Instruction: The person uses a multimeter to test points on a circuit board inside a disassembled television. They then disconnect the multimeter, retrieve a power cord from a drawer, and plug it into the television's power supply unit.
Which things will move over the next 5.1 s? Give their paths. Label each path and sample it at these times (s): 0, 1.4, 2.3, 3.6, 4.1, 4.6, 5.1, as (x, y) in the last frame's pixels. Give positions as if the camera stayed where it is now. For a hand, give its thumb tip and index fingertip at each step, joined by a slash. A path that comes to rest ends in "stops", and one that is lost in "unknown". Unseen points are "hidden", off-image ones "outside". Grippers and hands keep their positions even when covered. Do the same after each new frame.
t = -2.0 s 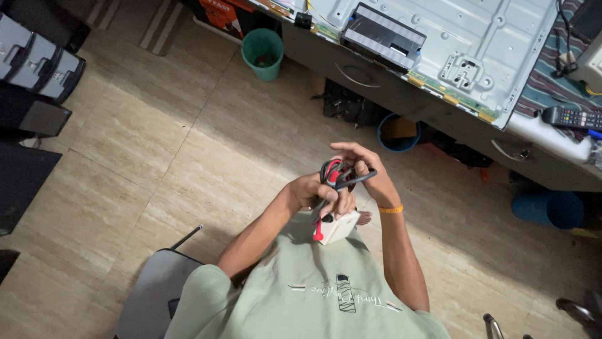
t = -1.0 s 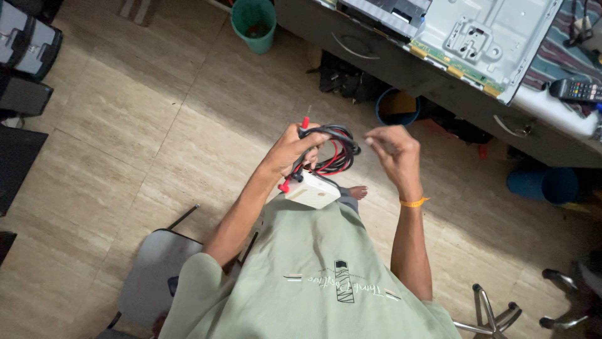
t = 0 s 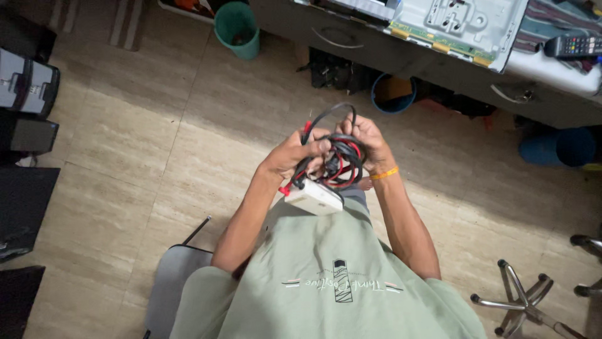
white tester with red and black leads: (322, 181) (318, 172) (318, 172) (182, 266) (298, 254) (310, 266) (333, 273)
left hand: (328, 144)/(329, 150) (310, 161)/(323, 144) (326, 131)/(317, 131) (187, 207)/(187, 226) (239, 198)/(247, 196) (246, 233)/(255, 224) (274, 231)/(281, 224)
right hand: (355, 133)/(349, 132) (330, 155)/(326, 141) (335, 155)/(337, 148) (222, 184)/(209, 180) (242, 146)/(234, 144) (252, 117)/(245, 108) unknown

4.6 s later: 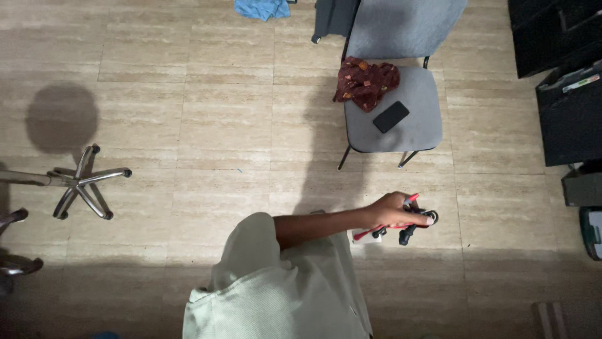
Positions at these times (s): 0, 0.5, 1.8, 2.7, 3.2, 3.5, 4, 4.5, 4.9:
white tester with red and black leads: (388, 231) (375, 238) (509, 315) outside outside outside outside hidden hidden
gray-fronted tool drawer: outside outside outside (417, 286) (416, 295) (396, 295) (386, 325) outside outside
left hand: (429, 224)/(415, 225) (405, 231)/(394, 232) (490, 332)/(477, 322) (446, 253)/(449, 256) (433, 242)/(443, 260) (428, 258)/(440, 277) (439, 302)/(469, 332) outside outside

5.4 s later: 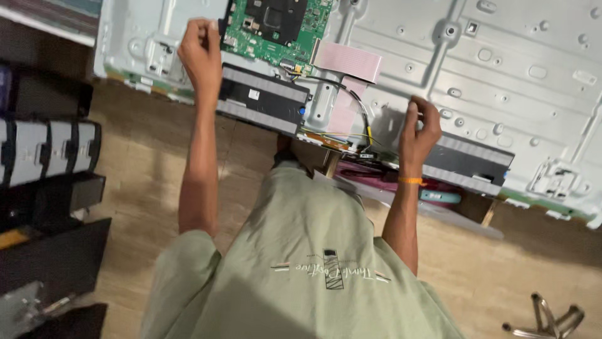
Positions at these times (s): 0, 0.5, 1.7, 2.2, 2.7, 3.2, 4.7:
black power cord: hidden hidden outside outside (330, 92) (215, 99) outside
left hand: (213, 21)/(212, 26) outside outside outside (267, 112)/(256, 98) (236, 103)/(235, 102) outside
right hand: (413, 106)/(415, 100) (364, 82)/(368, 78) (360, 83)/(363, 80) (349, 87)/(355, 84) (313, 63)/(313, 54) unknown

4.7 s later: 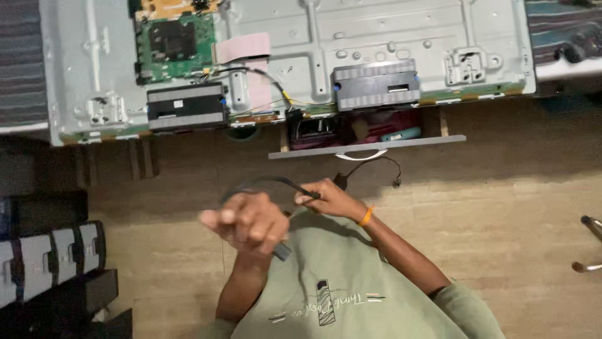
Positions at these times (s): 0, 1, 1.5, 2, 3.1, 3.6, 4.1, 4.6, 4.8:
black power cord: (287, 183) (204, 289) (197, 287) (170, 298) (225, 236) (208, 209) (119, 166) outside outside
left hand: (195, 228)/(217, 221) (164, 282)/(180, 265) (145, 287)/(159, 262) (90, 328)/(118, 292) (164, 264)/(181, 261) (142, 233)/(163, 234) (42, 173)/(68, 177) outside outside
right hand: (304, 200)/(303, 197) (227, 271)/(227, 263) (243, 273)/(243, 267) (246, 275)/(247, 268) (211, 237)/(209, 230) (177, 189)/(181, 198) (106, 146)/(116, 156) (76, 128)/(84, 127) (53, 128)/(63, 124)

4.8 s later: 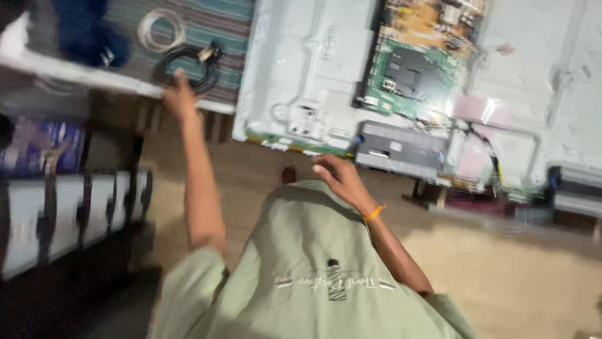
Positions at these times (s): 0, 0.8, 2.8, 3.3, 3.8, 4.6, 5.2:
black power cord: (188, 69) (163, 74) stops
small black TV button module: (499, 193) (499, 193) (499, 193) (499, 193) (499, 193) (460, 195) (459, 199)
left hand: (175, 63)/(170, 70) (220, 67)/(215, 54) (330, 39)/(328, 38) (332, 38)/(330, 35) (325, 40)/(324, 39) (314, 47)/(314, 45) (357, 181)/(359, 180)
right hand: (316, 169)/(314, 161) (339, 160)/(342, 155) unknown

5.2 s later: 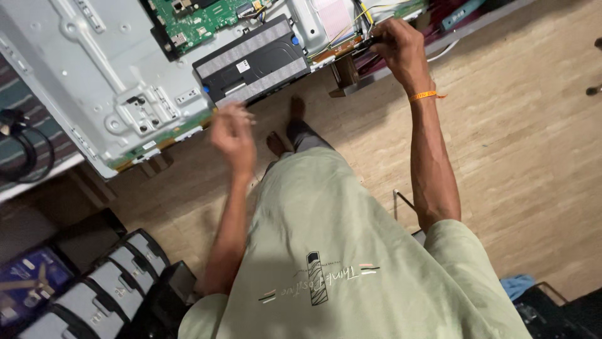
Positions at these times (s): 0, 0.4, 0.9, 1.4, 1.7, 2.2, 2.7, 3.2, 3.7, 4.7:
small black TV button module: (374, 40) (395, 30) (419, 14) (419, 16) (420, 14) (418, 20) (407, 25) (406, 24) (413, 19) (419, 20)
left hand: (234, 109)/(239, 105) (380, 80)/(376, 74) (420, 21)/(420, 13) (413, 24)/(414, 22) (416, 18)/(417, 18) (415, 16)/(412, 21) (409, 23)/(394, 28) (405, 19)/(396, 24) (412, 14)/(399, 20) (411, 10)/(405, 12)
right hand: (374, 48)/(379, 32) (399, 36)/(399, 20) (424, 19)/(422, 4) (429, 19)/(424, 6) (428, 19)/(427, 4) (459, 17)/(461, 10) (462, 39)/(460, 34) (454, 41)/(451, 37) (449, 39)/(446, 36) outside

